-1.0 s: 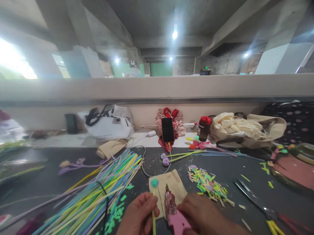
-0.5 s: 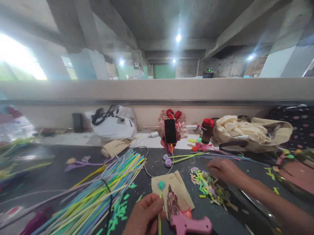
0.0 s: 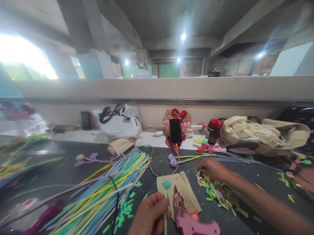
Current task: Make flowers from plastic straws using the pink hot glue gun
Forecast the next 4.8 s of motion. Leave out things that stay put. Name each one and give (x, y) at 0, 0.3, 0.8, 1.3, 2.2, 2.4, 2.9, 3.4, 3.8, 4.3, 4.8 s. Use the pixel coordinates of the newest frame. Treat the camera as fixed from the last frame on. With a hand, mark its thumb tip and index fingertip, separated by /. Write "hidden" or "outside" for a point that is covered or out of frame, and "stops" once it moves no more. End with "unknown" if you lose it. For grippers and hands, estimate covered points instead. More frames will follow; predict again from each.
teal flower on yellow-green stem: (166, 195) (168, 196) (168, 197) (169, 197) (168, 198) (169, 199) (168, 198) (171, 200) (168, 199) (172, 202) (175, 206)
small lilac straw piece: hidden hidden hidden hidden (174, 203) (175, 204) (173, 200) (174, 199) (173, 196) (180, 194) (180, 197)
left hand: (168, 198)/(165, 209) (170, 200)/(166, 211) (172, 201)/(170, 210) (171, 202)/(170, 208) (172, 203)/(169, 210) (173, 205)/(171, 211) (170, 201)/(169, 211) (174, 204)/(171, 211) (172, 203)/(169, 216) (174, 206)/(170, 217) (178, 214)/(175, 223)
right hand: (198, 170)/(199, 170) (202, 165)/(203, 169) (182, 202)/(177, 204) (180, 205)/(175, 206) (175, 202)/(179, 206) (177, 203)/(178, 207) (175, 199)/(173, 203) (174, 204)/(175, 210) (177, 204)/(175, 210) (184, 191)/(184, 198) (185, 196)/(183, 205)

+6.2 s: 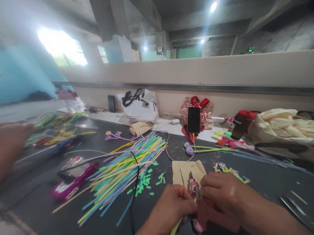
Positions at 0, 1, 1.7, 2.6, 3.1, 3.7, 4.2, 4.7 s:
teal flower on yellow-green stem: (193, 200) (193, 192) hidden (186, 183) (183, 180) (185, 182) (191, 192) (194, 198)
left hand: (195, 210)/(193, 209) (193, 201)/(189, 202) unknown

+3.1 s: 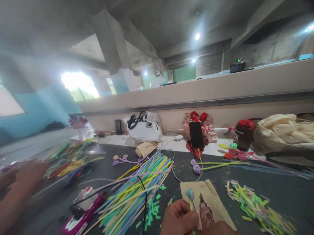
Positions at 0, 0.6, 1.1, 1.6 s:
teal flower on yellow-green stem: (191, 204) (194, 207) (203, 219) (206, 227)
left hand: (196, 215)/(189, 220) (201, 215)/(193, 224) (209, 230)/outside outside

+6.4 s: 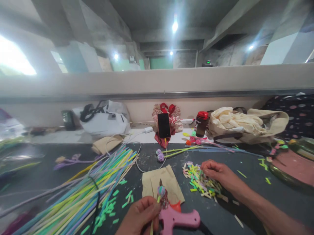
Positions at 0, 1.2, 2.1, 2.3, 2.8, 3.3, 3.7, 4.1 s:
teal flower on yellow-green stem: (159, 199) (164, 185) (161, 187) (162, 187) (161, 187) (162, 188) (164, 189) (163, 190)
small lilac straw piece: hidden (181, 173) (174, 189) (172, 194) (171, 194) (172, 194) (173, 195) (171, 197)
left hand: (161, 202)/(154, 219) (166, 192)/(165, 202) (166, 193)/(164, 202) (167, 192)/(166, 199) (167, 191)/(166, 203) (168, 192)/(168, 203) (169, 194)/(170, 207) (169, 197)/(165, 204)
right hand: (203, 171)/(206, 175) (181, 172)/(183, 176) (176, 184)/(174, 190) (172, 188)/(175, 203) (171, 194)/(174, 204) (170, 195)/(175, 203) (174, 197)/(176, 204) (174, 199)/(175, 207)

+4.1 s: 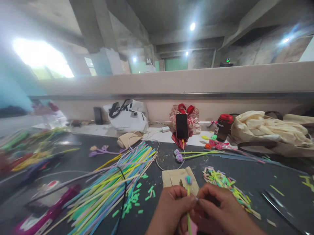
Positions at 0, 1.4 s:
teal flower on yellow-green stem: (188, 191) (163, 180)
pink hot glue gun: (194, 227) (203, 194)
small lilac straw piece: (196, 199) (167, 184)
left hand: (196, 198)/(191, 205) (166, 185)/(165, 194)
right hand: (199, 201)/(201, 210) (211, 203)/(198, 192)

